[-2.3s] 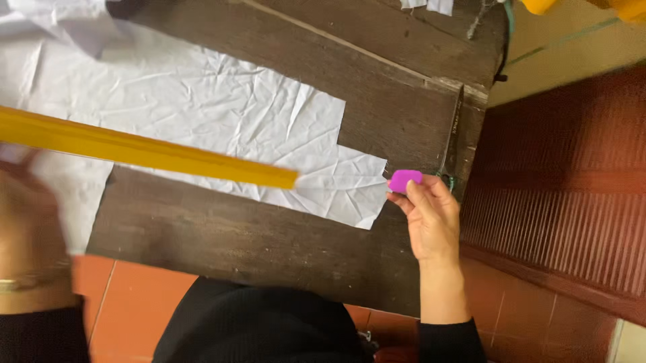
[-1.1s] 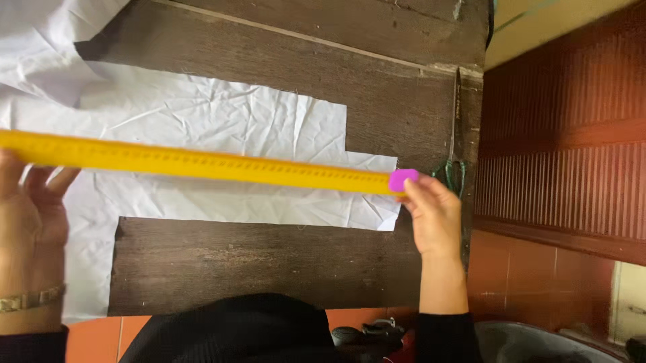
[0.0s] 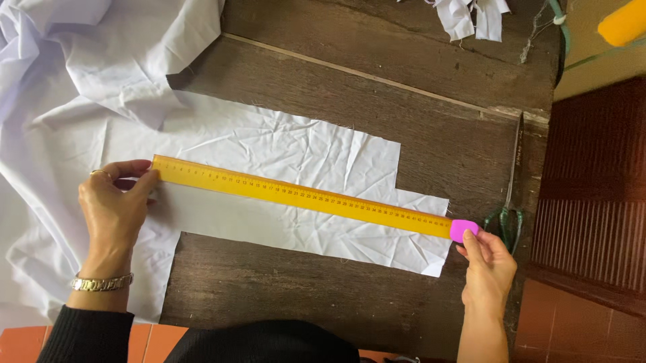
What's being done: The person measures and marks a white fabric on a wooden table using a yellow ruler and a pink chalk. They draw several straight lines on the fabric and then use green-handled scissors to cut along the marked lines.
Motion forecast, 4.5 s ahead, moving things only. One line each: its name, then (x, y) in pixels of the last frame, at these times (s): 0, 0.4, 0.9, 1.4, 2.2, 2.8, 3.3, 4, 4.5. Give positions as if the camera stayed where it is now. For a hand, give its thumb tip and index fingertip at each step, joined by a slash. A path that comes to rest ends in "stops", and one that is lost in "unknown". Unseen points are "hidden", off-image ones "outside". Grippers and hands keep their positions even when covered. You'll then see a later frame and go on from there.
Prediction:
yellow ruler: (306, 199) (298, 198) (294, 198) (299, 198) (298, 199) (294, 200) (287, 202) (309, 200) (312, 201)
left hand: (155, 169)/(152, 170) (155, 173)/(152, 169) (153, 172)/(146, 166) (155, 174)/(152, 168) (154, 173)/(150, 167) (142, 179)/(138, 173) (133, 186)/(134, 181) (155, 176)/(151, 174) (156, 175)/(151, 176)
right hand: (468, 233)/(470, 232) (469, 234)/(473, 233) (471, 234)/(471, 233) (471, 235)/(474, 236) (472, 237)/(477, 236) (475, 239)/(480, 239) stops

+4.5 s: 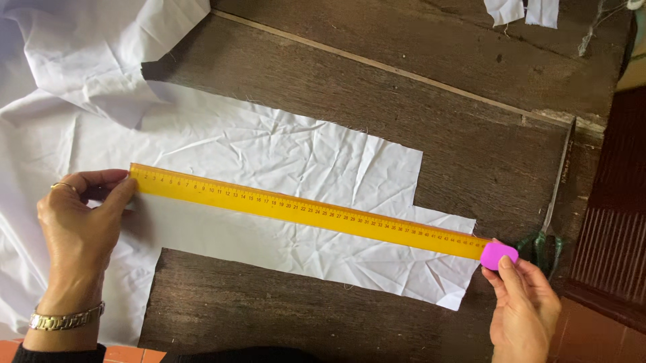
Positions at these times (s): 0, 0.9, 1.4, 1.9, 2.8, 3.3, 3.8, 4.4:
yellow ruler: (313, 215) (290, 210) (278, 209) (282, 209) (308, 215) (299, 211) (286, 208) (306, 209)
pink tailor's chalk: (499, 256) (497, 255) (498, 255) (499, 255) (498, 256) (496, 256) (497, 255) (314, 190)
left hand: (131, 179)/(127, 180) (128, 180)/(127, 176) (117, 181)/(123, 193) (124, 182)/(126, 180) (133, 180)/(127, 179) (132, 177)/(124, 173) (131, 177)/(131, 173) (307, 257)/(305, 226)
right hand: (505, 262)/(512, 262) (503, 259)/(509, 258) (503, 259)/(505, 258) (503, 259)/(505, 258) (503, 262)/(510, 263) (501, 261)/(508, 260) (501, 260)/(506, 258) (315, 192)/(321, 190)

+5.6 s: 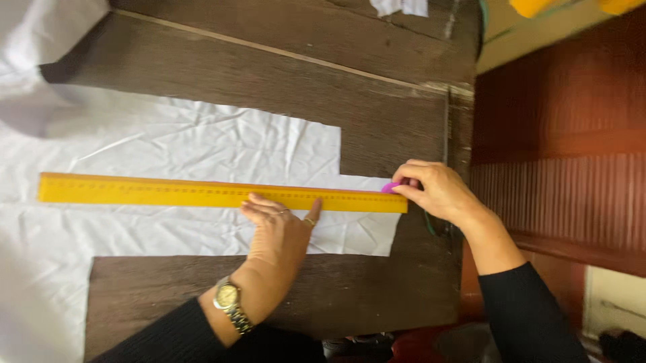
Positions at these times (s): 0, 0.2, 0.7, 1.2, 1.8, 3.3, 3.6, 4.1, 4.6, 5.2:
yellow ruler: (224, 196) (221, 197) (231, 203) (326, 147) (433, 138) (382, 105) (380, 105) (376, 110) (376, 110) (375, 116)
pink tailor's chalk: (392, 188) (412, 190) (423, 207) (439, 228) (488, 300) (392, 271) (388, 265) stops
left hand: (293, 219)/(318, 201) (290, 219)/(318, 198) (249, 213)/(245, 190) (306, 97)/(222, 38) (463, 188)/(461, 197) (382, 160)/(379, 150) (380, 161)/(377, 150) stops
right hand: (397, 191)/(396, 189) (417, 190)/(414, 189) (425, 213)/(431, 209) (441, 240)/(446, 230) (489, 308)/(488, 308) (399, 277)/(393, 277) (395, 272)/(396, 270) (389, 270)/(395, 270) stops

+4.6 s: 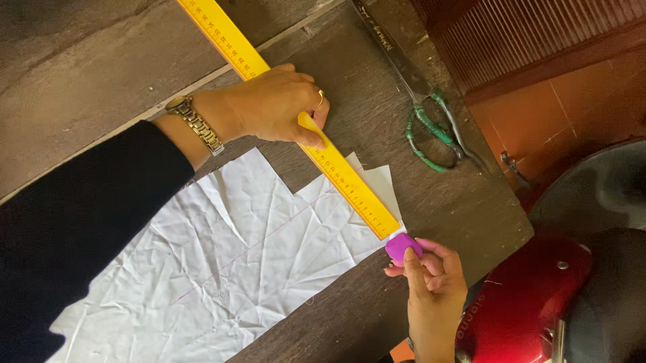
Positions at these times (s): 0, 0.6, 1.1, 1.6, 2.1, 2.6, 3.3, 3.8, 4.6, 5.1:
yellow ruler: (276, 95) (280, 99) (282, 104) (283, 99) (210, 302) (244, 327) (267, 309) (276, 303) (286, 296) (275, 303)
pink tailor's chalk: (403, 249) (402, 248) (397, 244) (418, 262) (461, 228) (429, 189) (434, 187) (440, 188) stops
left hand: (319, 149)/(309, 136) (321, 149)/(311, 134) (319, 149)/(310, 131) (339, 143)/(330, 127) (322, 292)/(311, 267) outside outside outside outside outside
right hand: (410, 251)/(418, 244) (409, 250)/(415, 242) (402, 242)/(406, 235) (426, 269)/(426, 254) (478, 239)/(476, 232) (442, 195)/(442, 190) (443, 189)/(445, 184) (449, 191)/(453, 183) stops

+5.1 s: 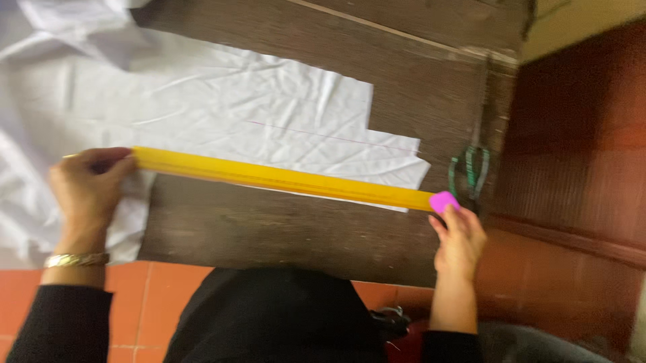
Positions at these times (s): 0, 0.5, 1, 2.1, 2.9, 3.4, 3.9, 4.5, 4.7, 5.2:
pink tailor's chalk: (444, 203) (447, 202) (447, 202) (421, 215) (448, 213) (417, 149) (427, 146) (428, 145) (430, 146) (477, 186)
left hand: (133, 158)/(127, 151) (137, 156)/(132, 151) (139, 156)/(132, 150) (300, 209)/(319, 196) (236, 214)/(248, 192) (246, 149)/(250, 122) (242, 135)/(247, 109) (240, 136)/(247, 109) (240, 136)/(248, 109) (289, 184)/(297, 165)
right hand: (450, 207)/(453, 207) (453, 205)/(453, 206) (453, 205)/(452, 207) (425, 220)/(427, 220) (449, 220)/(455, 220) (422, 154)/(422, 152) (432, 149)/(433, 151) (433, 149)/(434, 150) (435, 150)/(436, 150) (480, 191)/(482, 189)

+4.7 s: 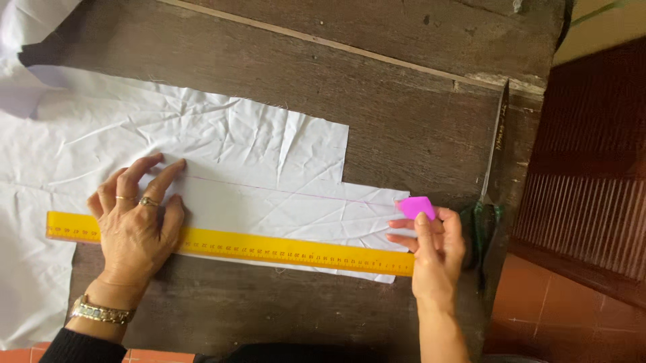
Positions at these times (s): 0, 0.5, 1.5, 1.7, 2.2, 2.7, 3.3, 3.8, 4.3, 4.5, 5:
yellow ruler: (240, 247) (241, 248) (63, 301) (124, 280) (232, 209) (248, 203) (254, 202) (251, 201) (229, 197) stops
pink tailor's chalk: (416, 208) (476, 263) (324, 307) (362, 285) (438, 239) stops
left hand: (173, 198)/(180, 166) (235, 256)/(245, 233) (124, 299)/(106, 288) (21, 280)/(14, 288) (47, 182)/(25, 173) (53, 176)/(33, 168) (60, 178)/(38, 166) (70, 176)/(45, 166) (74, 174)/(50, 162) (73, 174)/(50, 161) (72, 172)/(38, 165)
right hand: (422, 216)/(424, 213) (479, 271)/(482, 267) (330, 310)/(322, 295) (366, 291)/(358, 275) (442, 246)/(443, 238) (443, 240)/(447, 233) (444, 241)/(448, 235) (447, 244)/(451, 240) (445, 245)/(446, 239) stops

